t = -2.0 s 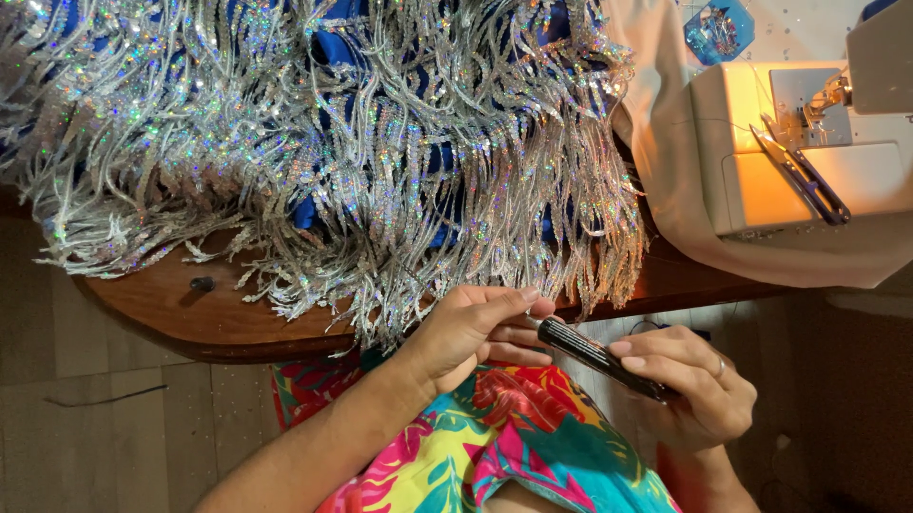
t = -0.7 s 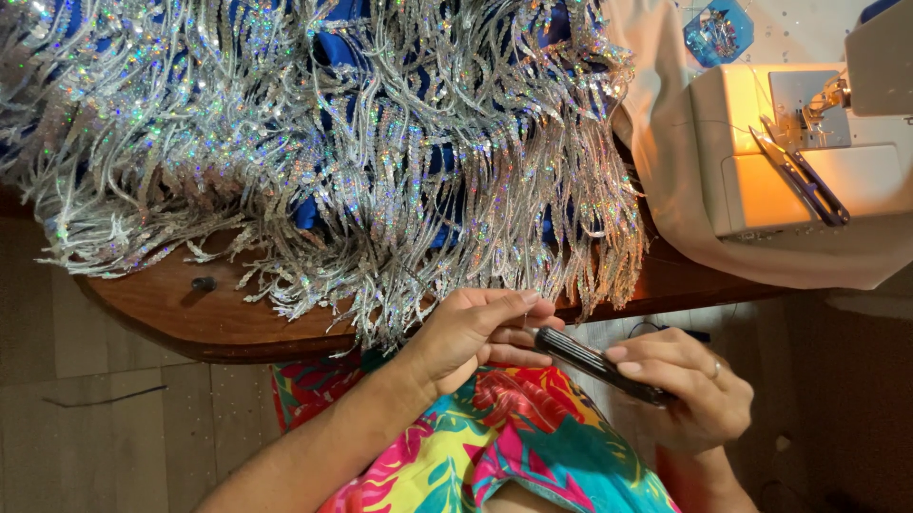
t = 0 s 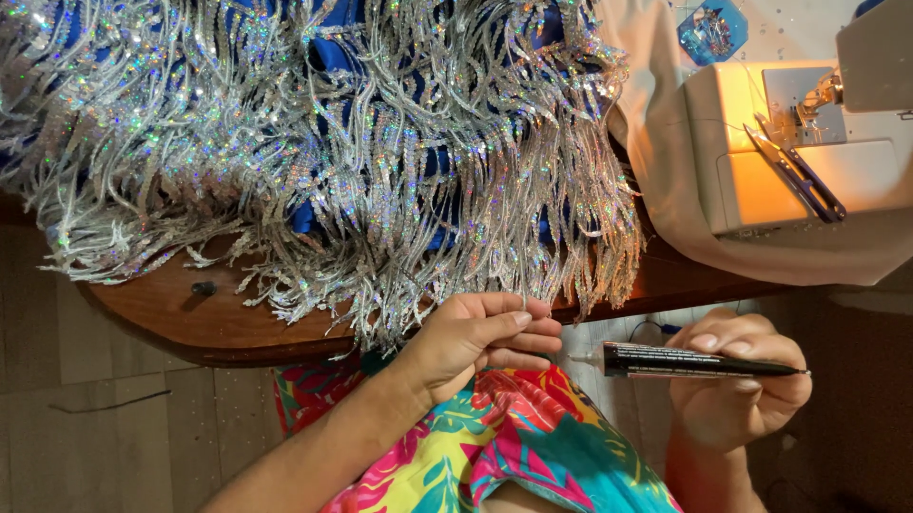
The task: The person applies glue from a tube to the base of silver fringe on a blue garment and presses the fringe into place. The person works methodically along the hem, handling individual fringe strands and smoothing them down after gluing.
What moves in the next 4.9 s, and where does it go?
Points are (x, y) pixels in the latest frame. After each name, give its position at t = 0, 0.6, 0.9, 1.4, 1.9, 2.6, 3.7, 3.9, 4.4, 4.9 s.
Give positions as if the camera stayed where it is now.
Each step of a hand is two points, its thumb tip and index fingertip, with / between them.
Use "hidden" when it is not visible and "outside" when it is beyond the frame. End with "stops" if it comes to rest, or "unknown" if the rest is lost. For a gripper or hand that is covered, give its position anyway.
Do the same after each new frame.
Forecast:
black and red glue tube: (688, 363) (695, 363) (703, 356) (696, 328) (625, 282) (548, 245) (539, 233) (540, 230) (532, 231) (527, 234)
left hand: (528, 317)/(547, 316) (533, 340)/(553, 321) (550, 360)/(552, 374) (500, 302)/(494, 288) (495, 281)/(493, 284) (498, 301)/(485, 296) (503, 288)/(491, 286) (509, 291)/(497, 288) (499, 265)/(509, 273) (518, 264)/(533, 286)
right hand: (753, 383)/(734, 352) (761, 385)/(742, 351) (771, 374)/(750, 345) (757, 340)/(737, 317) (674, 272)/(637, 262) (589, 226)/(571, 251) (583, 216)/(563, 234) (583, 211)/(561, 223) (576, 217)/(554, 227) (569, 215)/(548, 237)

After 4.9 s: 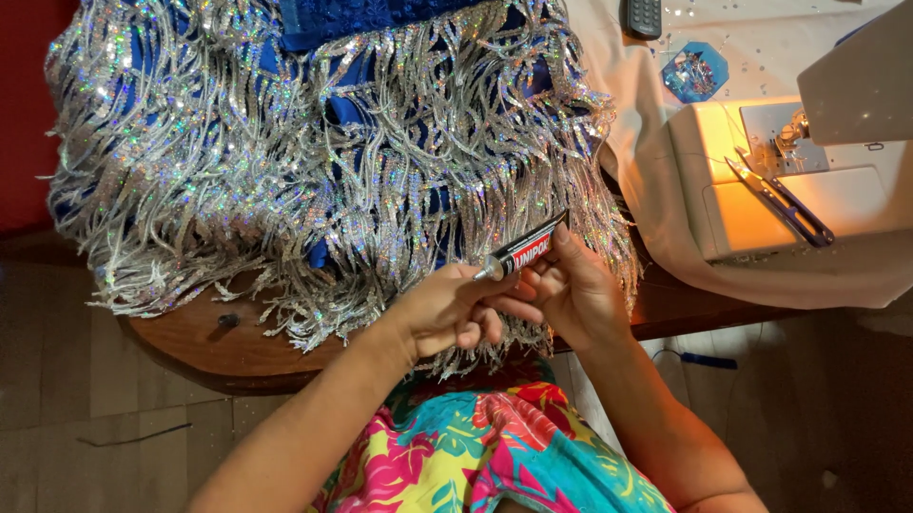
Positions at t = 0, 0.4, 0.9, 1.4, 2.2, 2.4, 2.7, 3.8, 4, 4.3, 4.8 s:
black and red glue tube: (525, 249) (526, 251) (609, 280) (603, 318) (599, 330) (599, 330) (600, 335) (643, 305) (616, 301) (533, 284) (520, 260)
left hand: (515, 275)/(530, 296) (512, 275)/(531, 291) (518, 300)/(528, 304) (522, 309)/(535, 313) (527, 306)/(541, 311) (534, 299)/(548, 321) (538, 307)/(552, 319) (523, 335)/(529, 351) (521, 340)/(523, 359) (515, 344)/(522, 356) (503, 344)/(501, 354)
right hand: (564, 231)/(545, 252) (561, 229)/(546, 255) (658, 283)/(642, 284) (631, 336)/(630, 314) (628, 342)/(629, 329) (627, 348)/(628, 331) (625, 354)/(627, 336) (692, 298)/(666, 285) (653, 286)/(630, 283) (563, 252)/(535, 258) (544, 234)/(517, 233)

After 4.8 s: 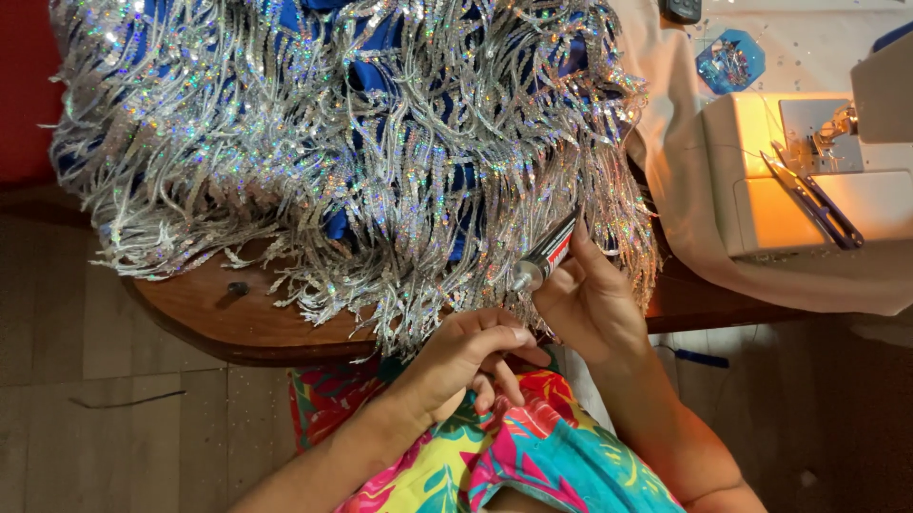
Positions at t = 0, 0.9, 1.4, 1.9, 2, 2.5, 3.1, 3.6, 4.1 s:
black and red glue tube: (549, 251) (649, 315) (642, 309) (609, 275) (582, 259) (587, 255) (593, 271) (582, 295) (568, 296)
left hand: (527, 336)/(524, 346) (396, 342)/(378, 383) (481, 262)/(484, 259) (485, 257)/(489, 261) (489, 261)/(490, 264) (500, 278)/(499, 283) (506, 304)/(489, 260) (476, 274)/(478, 262) (470, 268)/(483, 265)
right hand: (576, 226)/(548, 223) (679, 293)/(657, 293) (680, 287)/(651, 288) (649, 257)/(617, 261) (624, 240)/(590, 246) (630, 240)/(607, 238) (646, 271)/(633, 257) (616, 315)/(616, 295) (597, 311)/(598, 296)

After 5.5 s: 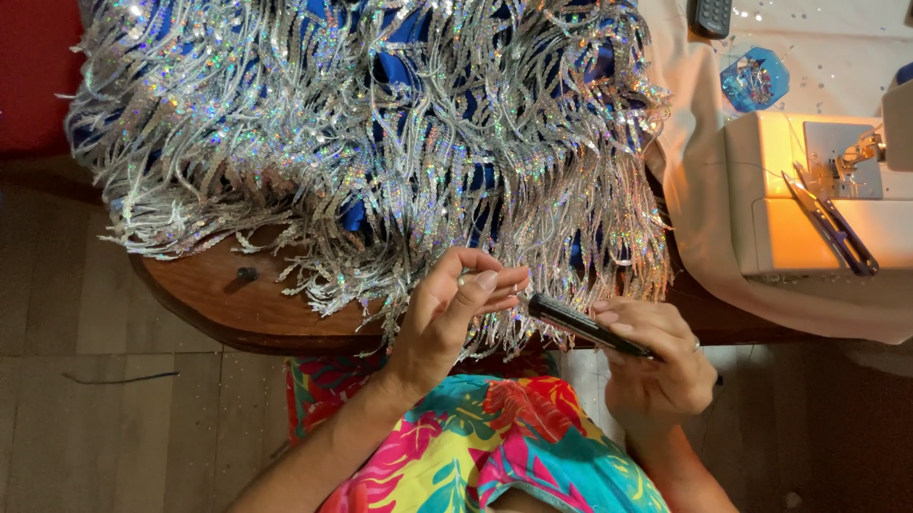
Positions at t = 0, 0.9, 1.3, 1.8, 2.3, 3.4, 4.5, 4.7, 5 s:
black and red glue tube: (588, 328) (580, 332) (675, 314) (714, 321) (701, 326) (720, 377) (658, 361) (668, 361) (665, 382)
left hand: (488, 279)/(501, 275) (496, 288)/(499, 277) (490, 286)/(490, 280) (408, 321)/(416, 319) (305, 383)/(320, 413) (421, 362)/(410, 380) (446, 363)/(450, 358) (438, 357)/(442, 355) (426, 356)/(432, 357)
right hand: (613, 344)/(618, 329) (619, 345)/(615, 328) (730, 320)/(712, 298) (762, 327)/(744, 299) (752, 324)/(726, 300) (772, 376)/(747, 360) (707, 355)/(684, 335) (717, 359)/(691, 340) (707, 378)/(686, 364)

